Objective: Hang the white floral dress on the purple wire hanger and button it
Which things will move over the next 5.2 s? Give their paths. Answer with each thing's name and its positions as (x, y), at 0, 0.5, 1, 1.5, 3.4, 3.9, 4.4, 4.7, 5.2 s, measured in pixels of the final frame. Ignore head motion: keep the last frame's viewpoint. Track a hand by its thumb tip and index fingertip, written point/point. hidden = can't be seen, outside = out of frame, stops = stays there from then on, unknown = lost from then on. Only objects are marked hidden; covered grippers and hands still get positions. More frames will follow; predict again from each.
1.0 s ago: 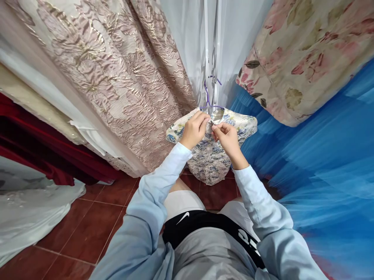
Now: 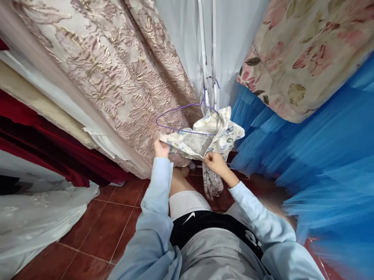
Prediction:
white floral dress: (210, 145) (217, 179) (223, 159) (201, 142) (189, 147) (202, 150) (210, 152) (209, 153) (218, 147)
purple wire hanger: (199, 116) (199, 116) (199, 116) (199, 116) hidden hidden (216, 121) stops
left hand: (164, 134)/(166, 138) (221, 162)/(222, 161) (195, 158)/(190, 162) (165, 121)/(160, 122) unknown
right hand: (205, 161)/(207, 164) (222, 162)/(225, 165) (235, 118)/(238, 122) (225, 121)/(230, 124) (192, 230)/(180, 193) (193, 222)/(185, 210) (216, 168)/(218, 171) (212, 165)/(217, 175) (222, 173)/(228, 182)

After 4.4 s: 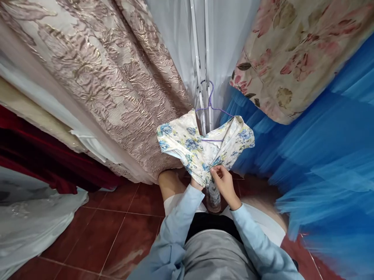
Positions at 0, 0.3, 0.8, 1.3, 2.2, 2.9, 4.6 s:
white floral dress: (205, 154) (204, 155) (213, 149) (216, 150) (216, 149) (219, 146) (227, 164)
left hand: (195, 161)/(202, 156) (187, 169)/(199, 162) (215, 179)/(215, 177) (221, 182)/(221, 183) (214, 132)/(212, 137) (215, 125)/(213, 129) (223, 163)/(222, 162)
right hand: (211, 169)/(213, 172) (207, 167)/(212, 176) (217, 174)/(223, 183) (219, 177)/(224, 185) (218, 174)/(217, 174) (224, 156)/(222, 158) unknown

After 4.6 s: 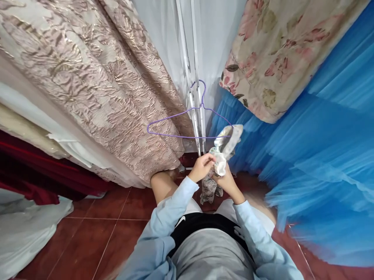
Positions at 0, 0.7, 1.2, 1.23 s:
white floral dress: (219, 163) (231, 178) (202, 168) (202, 168)
left hand: (215, 162)/(214, 162) (203, 172)/(200, 175) (165, 143)/(162, 144) (166, 142)/(163, 142)

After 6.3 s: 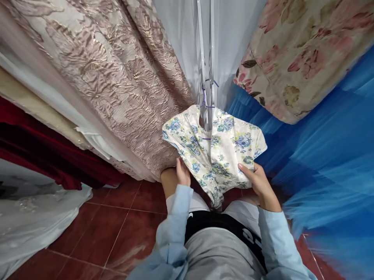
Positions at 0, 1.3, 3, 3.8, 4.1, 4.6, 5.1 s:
white floral dress: (214, 153) (213, 144) (209, 142) (209, 143) (208, 152) (225, 185) (230, 174)
left hand: (178, 161)/(182, 158) (212, 145)/(209, 150) (153, 114)/(159, 120) (165, 129)/(166, 125) (186, 148)/(187, 147) (218, 161)/(226, 162) (229, 177)/(229, 167)
right hand: (237, 165)/(236, 162) (215, 178)/(217, 184) (208, 157)/(211, 160) (205, 168)/(206, 170) (205, 174)/(206, 176) (225, 190)/(228, 183) (236, 181)/(245, 178)

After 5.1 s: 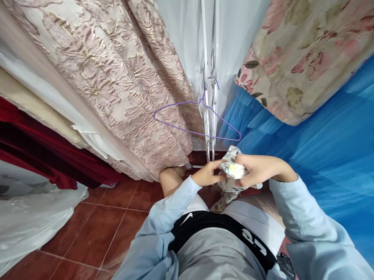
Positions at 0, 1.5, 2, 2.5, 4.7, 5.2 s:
white floral dress: (233, 176) (201, 139) (216, 139) (214, 148) (216, 155) (228, 150)
left hand: (231, 179)/(231, 169) (178, 109)/(175, 102) (175, 122)/(171, 128) (175, 131)/(175, 134) unknown
right hand: (240, 183)/(248, 180) (238, 122)/(243, 126) unknown

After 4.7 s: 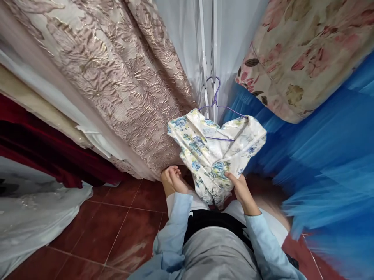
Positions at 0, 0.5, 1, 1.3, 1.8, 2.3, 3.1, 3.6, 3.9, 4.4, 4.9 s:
white floral dress: (216, 154) (228, 149) (221, 144) (221, 143) (219, 145) (221, 147) (211, 138) (214, 166) (219, 182) (224, 159) (203, 152)
right hand: (224, 172)/(224, 167) (234, 175)/(237, 168) (220, 172)/(224, 181) (219, 176)/(223, 182) (216, 115)/(220, 121) (221, 123)/(221, 127) (206, 156)/(207, 161) (205, 174)/(208, 169) (217, 175)/(219, 178) (232, 129)/(230, 130) (223, 126)/(224, 129)

